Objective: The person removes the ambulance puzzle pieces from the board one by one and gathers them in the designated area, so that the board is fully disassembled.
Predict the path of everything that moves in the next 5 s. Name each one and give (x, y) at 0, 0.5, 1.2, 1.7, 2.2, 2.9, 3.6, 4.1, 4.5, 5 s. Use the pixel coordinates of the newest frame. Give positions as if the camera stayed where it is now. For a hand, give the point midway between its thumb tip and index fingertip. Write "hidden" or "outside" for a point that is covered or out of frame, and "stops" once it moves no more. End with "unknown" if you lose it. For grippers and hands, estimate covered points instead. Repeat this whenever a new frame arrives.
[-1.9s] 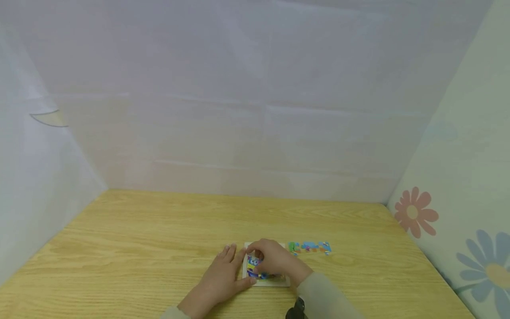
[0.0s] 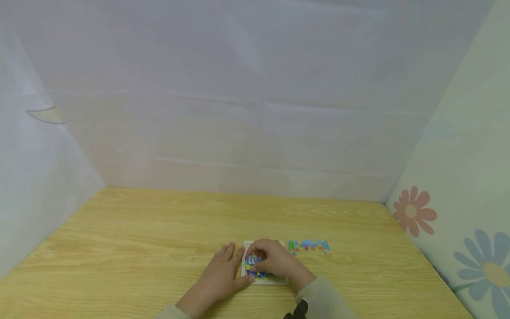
puzzle piece with ambulance windshield: (252, 261) (250, 262) (255, 256) (264, 253) (272, 253) (284, 254) (295, 256) (296, 259) stops
right hand: (242, 263) (243, 260) (250, 251) (259, 249) (267, 248) (279, 248) (290, 251) (291, 254) stops

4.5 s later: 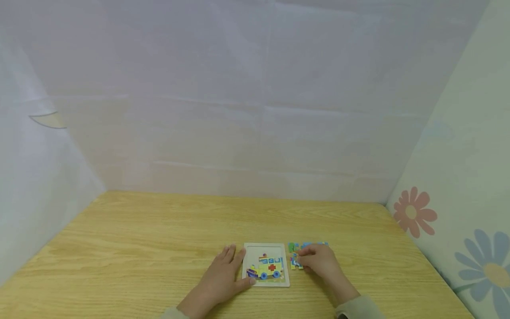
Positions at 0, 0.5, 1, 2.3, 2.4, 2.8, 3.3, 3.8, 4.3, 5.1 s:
right hand: (291, 260) (292, 259) (293, 253) (264, 250) (262, 252) (258, 258) (257, 260) (257, 264) stops

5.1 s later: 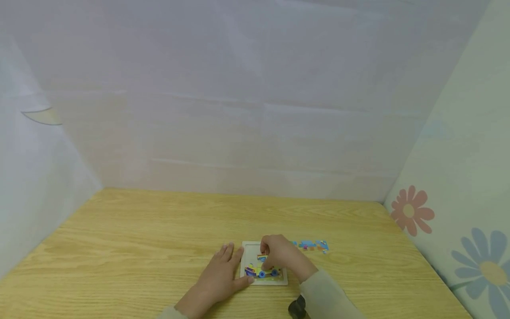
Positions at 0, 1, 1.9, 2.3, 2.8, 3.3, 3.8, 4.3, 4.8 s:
puzzle piece with ambulance roof siren: (263, 261) (265, 258) (266, 253) (269, 251) (278, 251) (288, 252) (298, 254) (305, 257) (311, 261)
right hand: (256, 263) (258, 260) (260, 249) (264, 246) (273, 244) (282, 245) (293, 247) (300, 250) (305, 255)

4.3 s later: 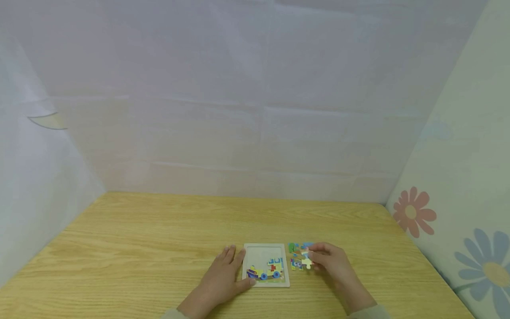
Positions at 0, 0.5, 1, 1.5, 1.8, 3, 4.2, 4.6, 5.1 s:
right hand: (301, 252) (307, 256) (308, 257) (308, 258) (309, 255) (286, 241) (266, 263) stops

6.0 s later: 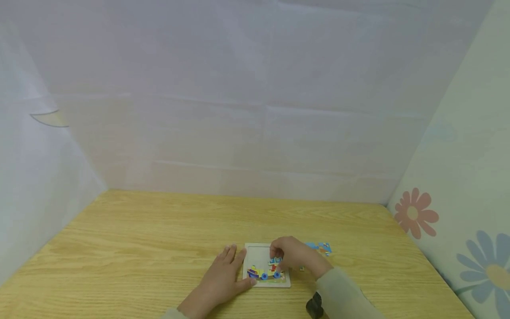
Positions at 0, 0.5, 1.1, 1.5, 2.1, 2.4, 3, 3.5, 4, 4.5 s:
puzzle piece with rear windows and red cross: (276, 263) (276, 263) (277, 261) (277, 261) (280, 261) (287, 259) (301, 260) (314, 261) (326, 262) (330, 262)
right hand: (268, 266) (268, 265) (268, 265) (268, 262) (272, 256) (279, 253) (292, 255) (304, 255) (316, 255) (320, 257)

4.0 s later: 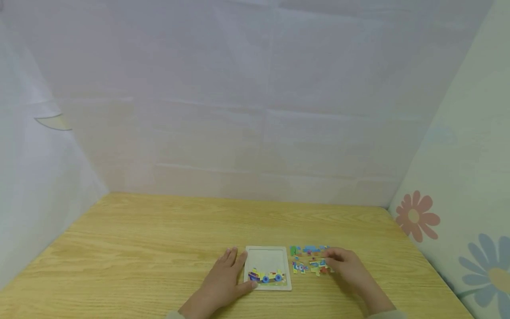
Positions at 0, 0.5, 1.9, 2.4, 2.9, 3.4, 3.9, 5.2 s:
right hand: (317, 258) (321, 260) (326, 251) (323, 242) (306, 242) (283, 247) (264, 257) (247, 278)

